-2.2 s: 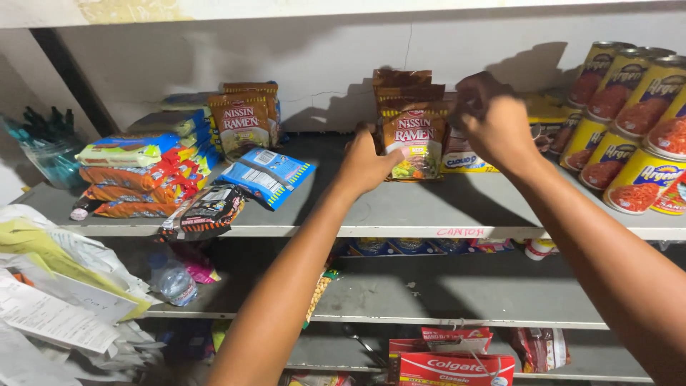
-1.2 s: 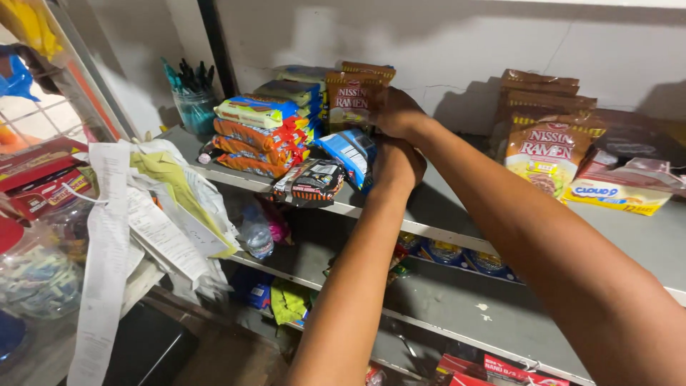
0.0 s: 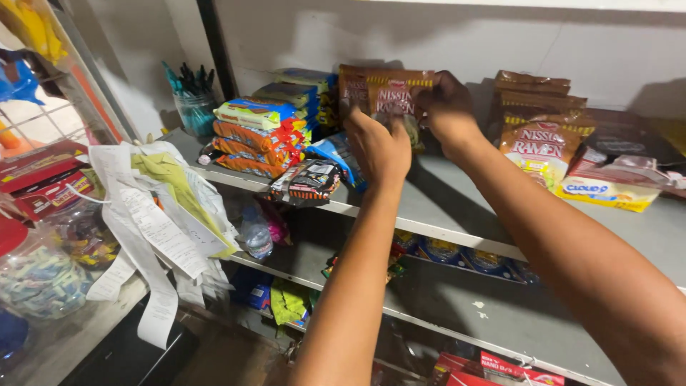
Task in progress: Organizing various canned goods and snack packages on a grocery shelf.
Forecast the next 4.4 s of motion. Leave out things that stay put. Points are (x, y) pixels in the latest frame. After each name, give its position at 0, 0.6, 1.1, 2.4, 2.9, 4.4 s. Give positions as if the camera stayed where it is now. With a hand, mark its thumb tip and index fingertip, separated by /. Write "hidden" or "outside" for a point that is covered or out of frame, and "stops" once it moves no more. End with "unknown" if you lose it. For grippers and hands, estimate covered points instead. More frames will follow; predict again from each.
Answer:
brown Nissin beef ramen packet: (398, 105) (454, 129) (545, 151) (554, 172) stops
left hand: (394, 116)/(355, 103) (438, 120)/(434, 119) (509, 129)/(493, 124) (530, 201)/(509, 173) (513, 190)/(490, 167) (419, 179)/(407, 166)
right hand: (414, 96)/(417, 88) (505, 88)/(502, 86) (556, 167)/(554, 159) (568, 202)/(581, 196) (572, 196)/(597, 195) (383, 109)/(396, 93)

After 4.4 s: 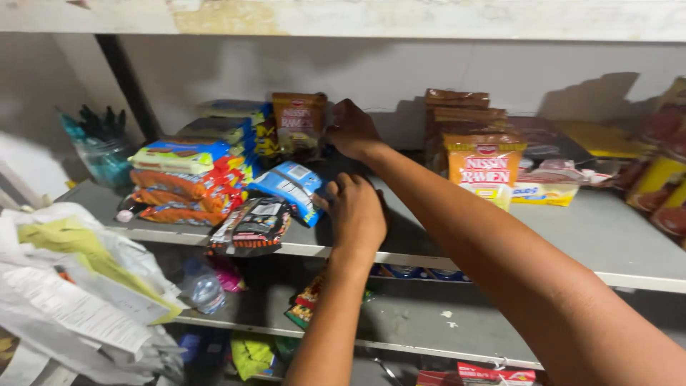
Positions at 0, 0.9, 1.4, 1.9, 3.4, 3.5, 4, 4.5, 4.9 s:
brown Nissin beef ramen packet: (299, 123) (335, 126) (389, 132) (437, 112) (484, 186) stops
blue Nissin ramen packet: (290, 189) (290, 189) (290, 189) (290, 189) (290, 189) (290, 189) (290, 189) (320, 189) (310, 180)
left hand: (371, 197)/(357, 185) (368, 175)/(340, 157) (385, 153)/(365, 141) (430, 139)/(414, 113) (475, 211)/(453, 187) (478, 210)/(455, 188) (476, 227)/(449, 193) (320, 202)/(322, 169) (307, 199)/(316, 178)
right hand: (324, 131)/(335, 113) (345, 115)/(357, 119) (416, 133)/(414, 123) (500, 102)/(493, 93) (526, 173)/(520, 172) (530, 173)/(523, 168) (512, 206)/(515, 185) (526, 200)/(551, 173) (472, 217)/(488, 200)

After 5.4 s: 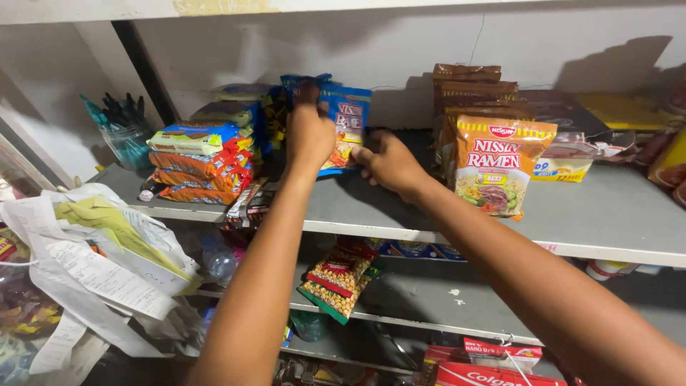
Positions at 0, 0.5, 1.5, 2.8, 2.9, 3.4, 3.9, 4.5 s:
blue Nissin ramen packet: (343, 129) (356, 114) (399, 90) (394, 91) (396, 91) (398, 91) (393, 70) (393, 70)
blue Nissin ramen packet: (300, 90) (300, 90) (300, 90) (328, 94) (337, 95) (349, 93) (391, 99) (386, 100)
left hand: (320, 111)/(324, 94) (349, 124)/(334, 100) (388, 104)/(370, 88) (331, 127)/(325, 123) (340, 126)/(333, 118) (341, 109)/(337, 99) (375, 117)/(377, 113) (376, 116)/(353, 114)
right hand: (353, 150)/(360, 144) (375, 139)/(368, 139) (384, 141)/(384, 128) (381, 140)/(384, 124) (383, 139)/(384, 124) (376, 141)/(381, 114) (374, 153)/(384, 109) (375, 156)/(375, 141)

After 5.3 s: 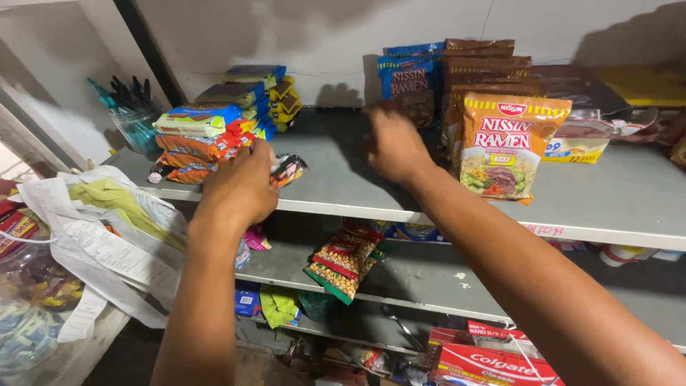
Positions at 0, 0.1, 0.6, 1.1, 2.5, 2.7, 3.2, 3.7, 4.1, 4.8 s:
black Nissin spicy ramen packet: (281, 170) (293, 159) (353, 130) (381, 114) (424, 97) (422, 99) (418, 103) stops
blue and pale green wafer pack: (197, 119) (197, 119) (197, 119) (197, 119) (197, 119) (197, 119) (197, 119) (242, 99) (236, 111) (235, 119)
left hand: (263, 195)/(259, 162) (278, 172)/(275, 146) (357, 107)/(352, 104) (375, 131)/(371, 128) (398, 117)/(393, 114) (389, 118)/(389, 112) (332, 126)/(324, 114) (249, 99)/(233, 83) (240, 111)/(226, 102) (224, 118)/(231, 117)
right hand: (368, 143)/(368, 108) (351, 150)/(348, 114) (354, 124)/(358, 113) (399, 101)/(406, 102) (402, 141)/(401, 113) (402, 138)/(400, 113) (383, 140)/(384, 112) (336, 168)/(334, 148) (322, 177)/(322, 161) (322, 180)/(323, 166)

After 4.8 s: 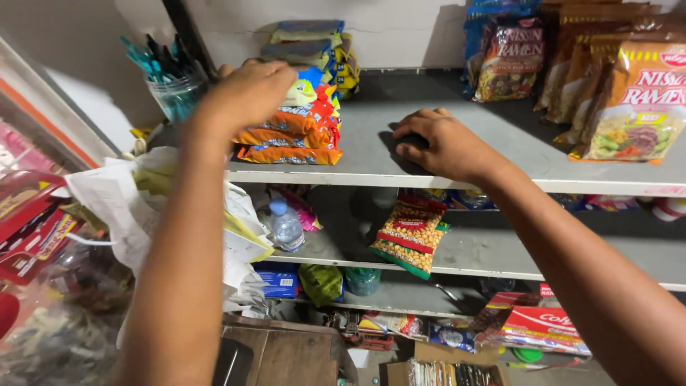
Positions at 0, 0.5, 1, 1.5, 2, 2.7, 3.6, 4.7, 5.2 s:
blue and pale green wafer pack: (292, 86) (278, 96) (355, 95) (494, 125) (510, 116) (462, 103) (451, 82) (440, 76) (440, 76)
blue and pale green wafer pack: (296, 51) (296, 51) (296, 51) (296, 51) (296, 51) (296, 51) (296, 51) (309, 53) (311, 58)
left hand: (285, 84)/(286, 83) (269, 136)/(266, 67) (344, 130)/(332, 69) (465, 154)/(469, 116) (475, 135)/(482, 120) (429, 124)/(431, 110) (417, 94)/(423, 80) (296, 60)/(274, 34) (288, 47)/(282, 46)
right hand: (401, 152)/(398, 136) (396, 152)/(394, 141) (431, 111)/(431, 95) (508, 156)/(506, 135) (510, 150)/(518, 136) (468, 148)/(460, 123) (441, 120)/(449, 105) (348, 78)/(344, 53) (336, 68)/(336, 55)

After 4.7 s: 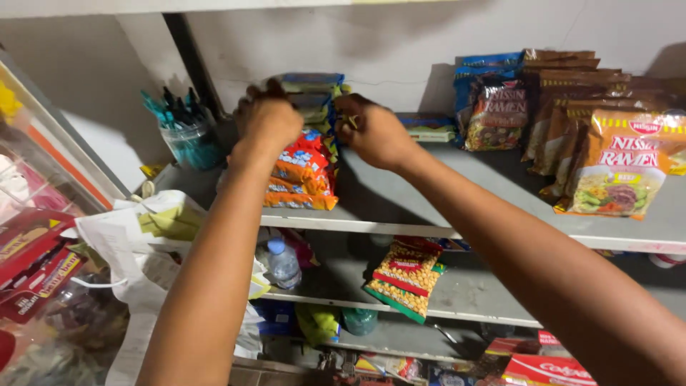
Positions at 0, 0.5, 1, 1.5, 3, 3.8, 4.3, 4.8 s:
blue and pale green wafer pack: (302, 107) (303, 109) (386, 104) (422, 125) (425, 117) stops
blue and pale green wafer pack: hidden hidden (294, 120) (294, 120) (294, 120) (313, 118) (315, 119) (383, 106)
left hand: (293, 109)/(274, 85) (286, 97)/(281, 94) (361, 94)/(363, 86) (406, 139)/(398, 111) (391, 130)/(401, 119) (307, 103)/(289, 87) (290, 112)/(284, 102) (365, 94)/(354, 87)
right hand: (340, 127)/(337, 104) (329, 117)/(330, 105) (415, 110)/(418, 104) (445, 140)/(439, 130) (440, 158)/(438, 148) (351, 128)/(348, 112) (330, 133)/(326, 121) (395, 123)/(400, 104)

